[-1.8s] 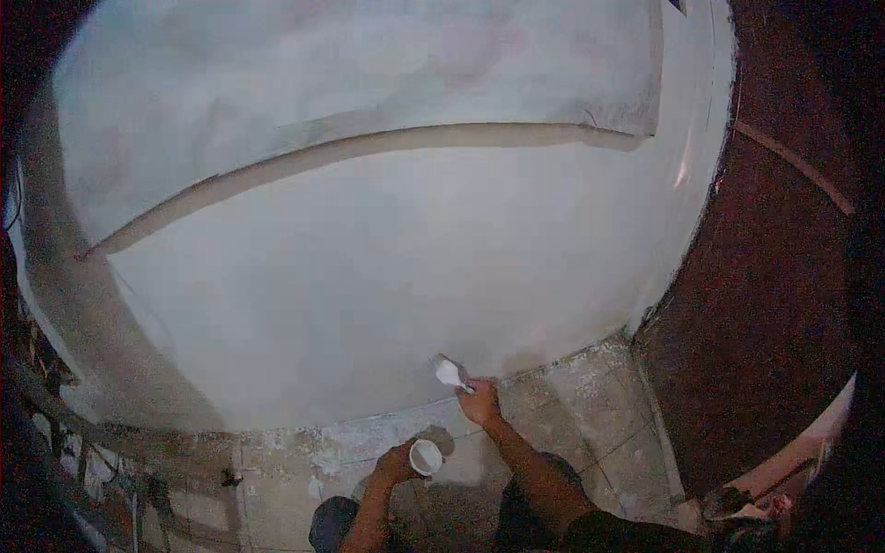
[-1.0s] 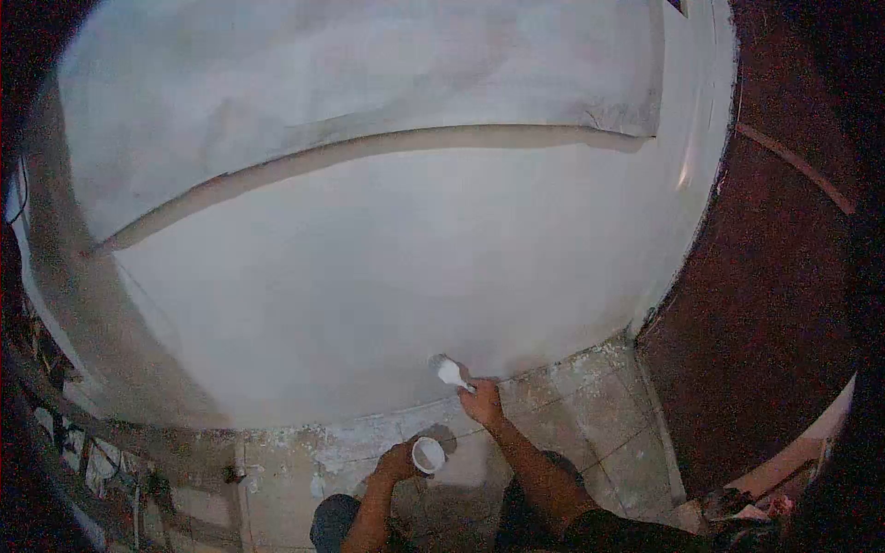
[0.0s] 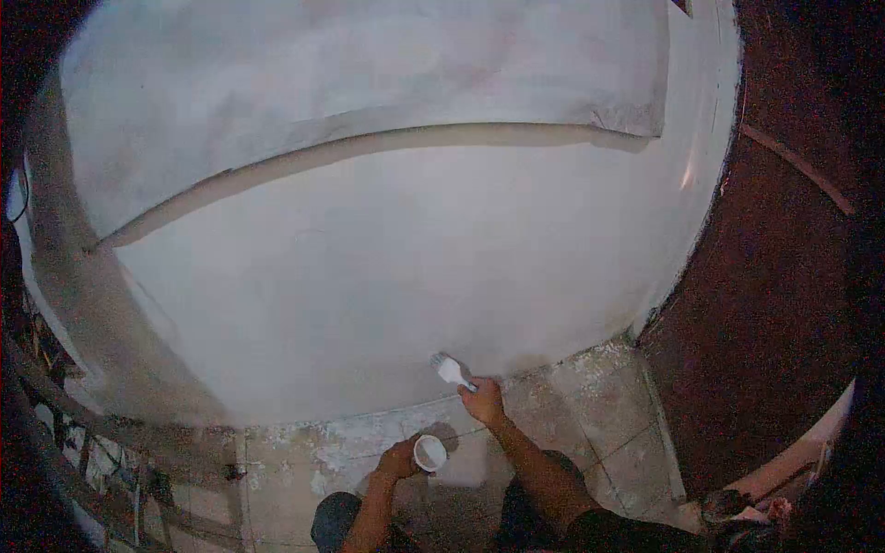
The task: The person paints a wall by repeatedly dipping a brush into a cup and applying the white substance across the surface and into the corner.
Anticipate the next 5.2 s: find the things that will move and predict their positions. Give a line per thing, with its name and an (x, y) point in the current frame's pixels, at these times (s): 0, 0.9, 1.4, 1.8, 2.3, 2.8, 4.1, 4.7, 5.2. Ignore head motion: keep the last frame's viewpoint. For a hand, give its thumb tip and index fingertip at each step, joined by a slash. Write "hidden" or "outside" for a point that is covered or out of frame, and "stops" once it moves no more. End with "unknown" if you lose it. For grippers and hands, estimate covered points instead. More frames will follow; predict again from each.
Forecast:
white paintbrush: (452, 372) (450, 372) (323, 393) (431, 373) (419, 392) (349, 397) (442, 366) (405, 400) (448, 384)
white plastic cup: (429, 453) (436, 456) (446, 480) (429, 463) (437, 468) hidden (439, 464) (456, 475) (438, 469)
left hand: (429, 469)/(423, 433) (438, 468)/(433, 432) (444, 490)/(441, 457) (433, 485)/(425, 439) (436, 492)/(432, 446) (439, 485)/(431, 443) (437, 486)/(431, 443) (449, 494)/(445, 455) (436, 488)/(431, 447)
right hand: (458, 384)/(466, 380) (460, 389)/(470, 380) (343, 405)/(339, 395) (444, 386)/(447, 373) (432, 408)/(431, 394) (370, 411)/(362, 400) (458, 382)/(458, 371) (418, 408)/(418, 399) (461, 391)/(461, 378)

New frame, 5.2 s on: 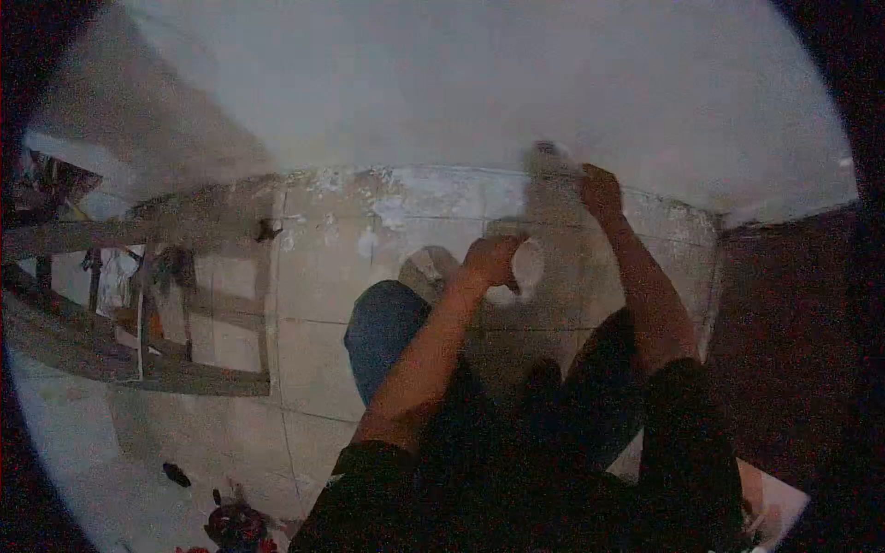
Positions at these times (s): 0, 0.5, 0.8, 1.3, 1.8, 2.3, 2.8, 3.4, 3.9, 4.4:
white paintbrush: (566, 162) (584, 195) (559, 224) (550, 214) (551, 216) (543, 217) (546, 215) (557, 216) (548, 215) (549, 215)
white plastic cup: (526, 264) (516, 225) (511, 215) (537, 216) stops
left hand: (515, 287)/(525, 232) (519, 255)/(509, 196) (519, 242)/(503, 190) (543, 231)/(543, 188) (547, 231)/(545, 186) (544, 239)/(530, 189) (546, 238)/(531, 189) (539, 236)/(519, 179) (542, 235)/(527, 187) (545, 236)/(533, 191)
right hand: (579, 178)/(582, 161) (617, 213)/(617, 212) (591, 235)/(596, 224) (563, 235)/(561, 224) (561, 230)/(566, 227) (561, 224)/(559, 212) (565, 227)/(568, 208) (571, 225)/(573, 163) (565, 226)/(559, 208) (567, 223)/(561, 207)

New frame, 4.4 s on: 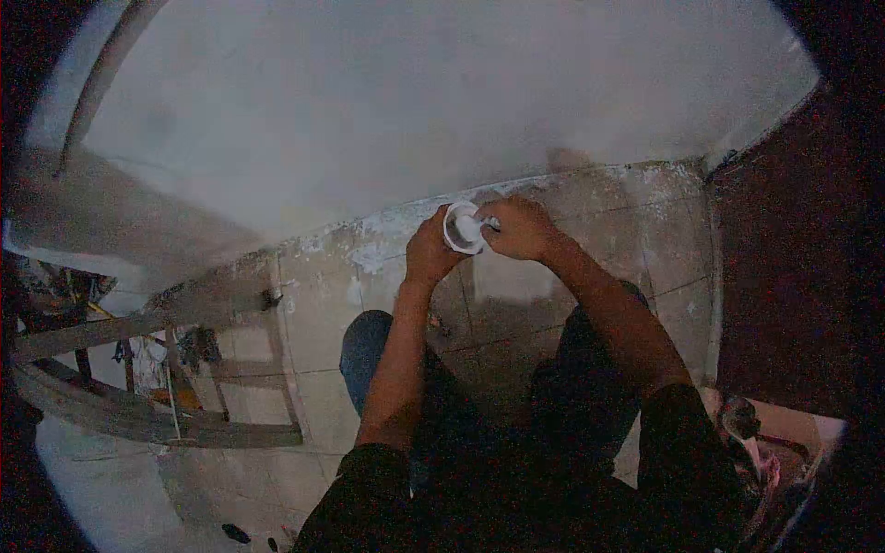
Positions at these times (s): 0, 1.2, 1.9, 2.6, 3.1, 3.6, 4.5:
white paintbrush: (470, 225) (503, 201) (500, 200) (582, 146) (412, 187) (511, 145) (425, 148)
white plastic cup: (465, 228) (444, 223) (434, 220) (462, 247) (483, 260) (502, 273) (505, 281)
left hand: (479, 245)/(455, 207) (455, 243)/(425, 206) (452, 235)/(416, 203) (469, 269)/(445, 225) (500, 305)/(494, 260) (495, 295)/(492, 244) (499, 301)/(497, 251)
right hand: (487, 227)/(482, 214) (525, 196)/(528, 185) (533, 210)/(534, 197) (589, 167)/(593, 159) (431, 216)/(436, 201) (531, 177)/(532, 162) (446, 175)/(451, 156)

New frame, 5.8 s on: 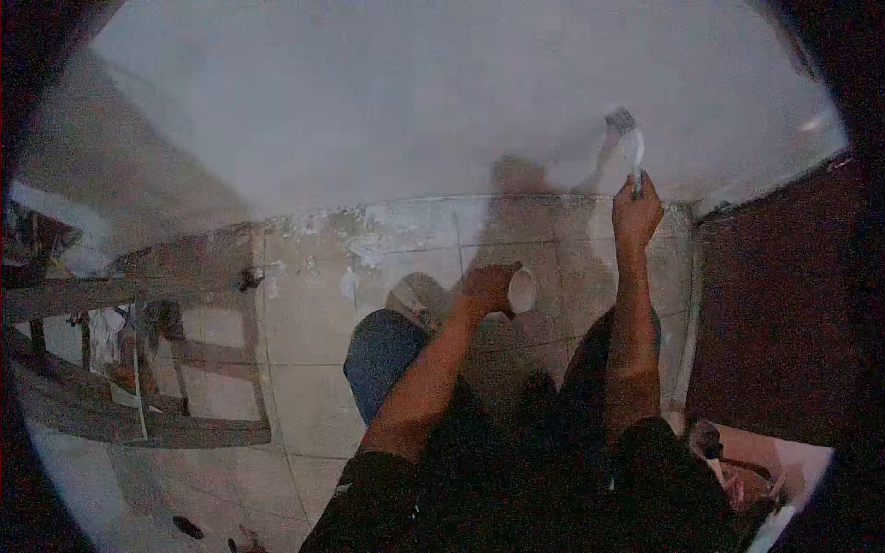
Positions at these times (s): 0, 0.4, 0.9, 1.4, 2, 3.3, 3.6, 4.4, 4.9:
white paintbrush: (632, 145) (459, 109) (655, 140) (458, 63) (727, 119) (627, 263) (644, 252) (667, 237) (674, 228)
white plastic cup: (520, 290) (522, 290) (525, 290) (522, 298) (523, 288) (593, 249) (624, 250) (647, 245) (625, 238)
left hand: (511, 316)/(517, 260) (513, 307)/(519, 257) (515, 315)/(523, 261) (519, 313)/(523, 262) (515, 316)/(522, 257) (601, 272)/(598, 231) (627, 268)/(630, 225) (652, 260)/(644, 221) (633, 251)/(616, 208)
right hand: (627, 169)/(633, 164) (465, 149)/(474, 126) (659, 166)/(666, 158) (480, 107)/(486, 81) (728, 143)/(731, 139) (659, 276)/(664, 278) (653, 267)/(656, 269) (678, 230)/(670, 223) (686, 230)/(685, 217)

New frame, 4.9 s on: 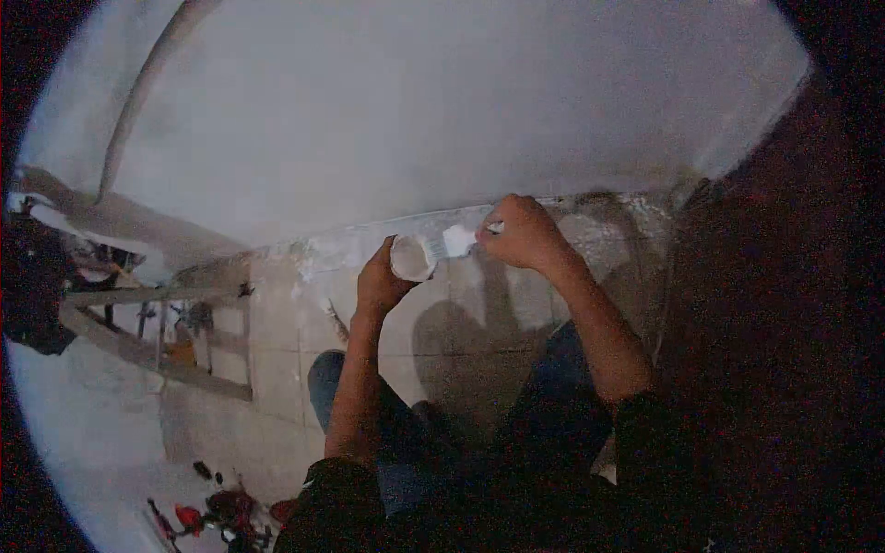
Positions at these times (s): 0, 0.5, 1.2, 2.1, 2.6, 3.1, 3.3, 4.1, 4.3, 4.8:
white paintbrush: (459, 239) (511, 101) (739, 17) (739, 33) (422, 26) (722, 57) (717, 50) (712, 80) (718, 77) (443, 93)
white plastic cup: (411, 259) (450, 260) (474, 264) (481, 263) (533, 271) (518, 275) (517, 278) (515, 283) (518, 285) (523, 288)
left hand: (428, 271)/(395, 229) (456, 278)/(438, 237) (481, 282)/(469, 243) (489, 284)/(463, 237) (534, 291)/(529, 243) (522, 296)/(521, 249) (521, 298)/(519, 252) (515, 306)/(516, 259) stops
right hand: (481, 238)/(502, 219) (540, 135)/(562, 123) (743, 45)/(756, 44) (751, 68)/(756, 61) (456, 62)/(454, 34) (734, 81)/(744, 81) (723, 81)/(736, 78) (724, 110)/(735, 107) (725, 112)/(736, 105) (484, 121)/(485, 97)

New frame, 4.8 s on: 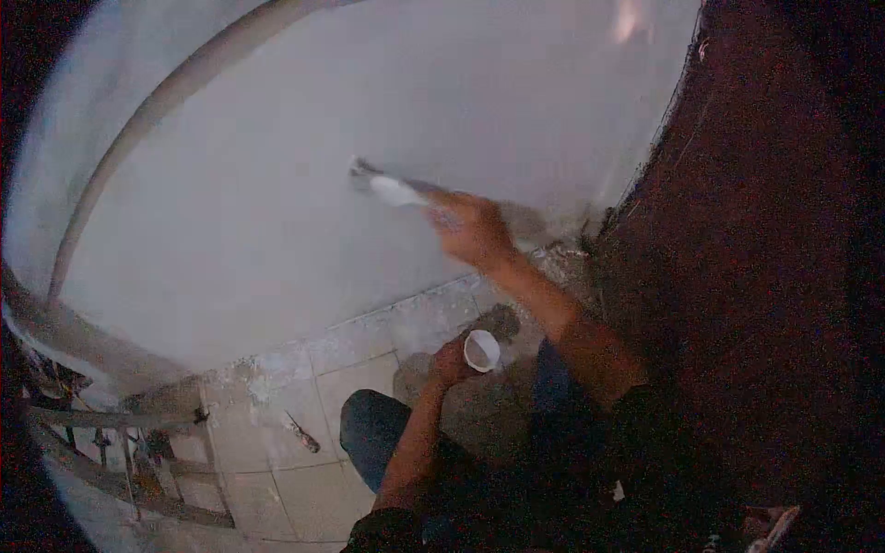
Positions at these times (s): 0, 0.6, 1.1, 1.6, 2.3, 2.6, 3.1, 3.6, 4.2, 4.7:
white paintbrush: (393, 191) (536, 141) (461, 189) (516, 168) (546, 150) (587, 162) (402, 232) (582, 164) (400, 239) (573, 175)
right hand: (430, 210)/(427, 189) (548, 171)/(556, 160) (486, 208)/(489, 189) (527, 199)/(536, 182) (567, 172)/(572, 158) (594, 180)/(601, 176) (429, 251)/(428, 233) (590, 181)/(597, 172) (426, 260)/(425, 239) (584, 194)/(590, 183)

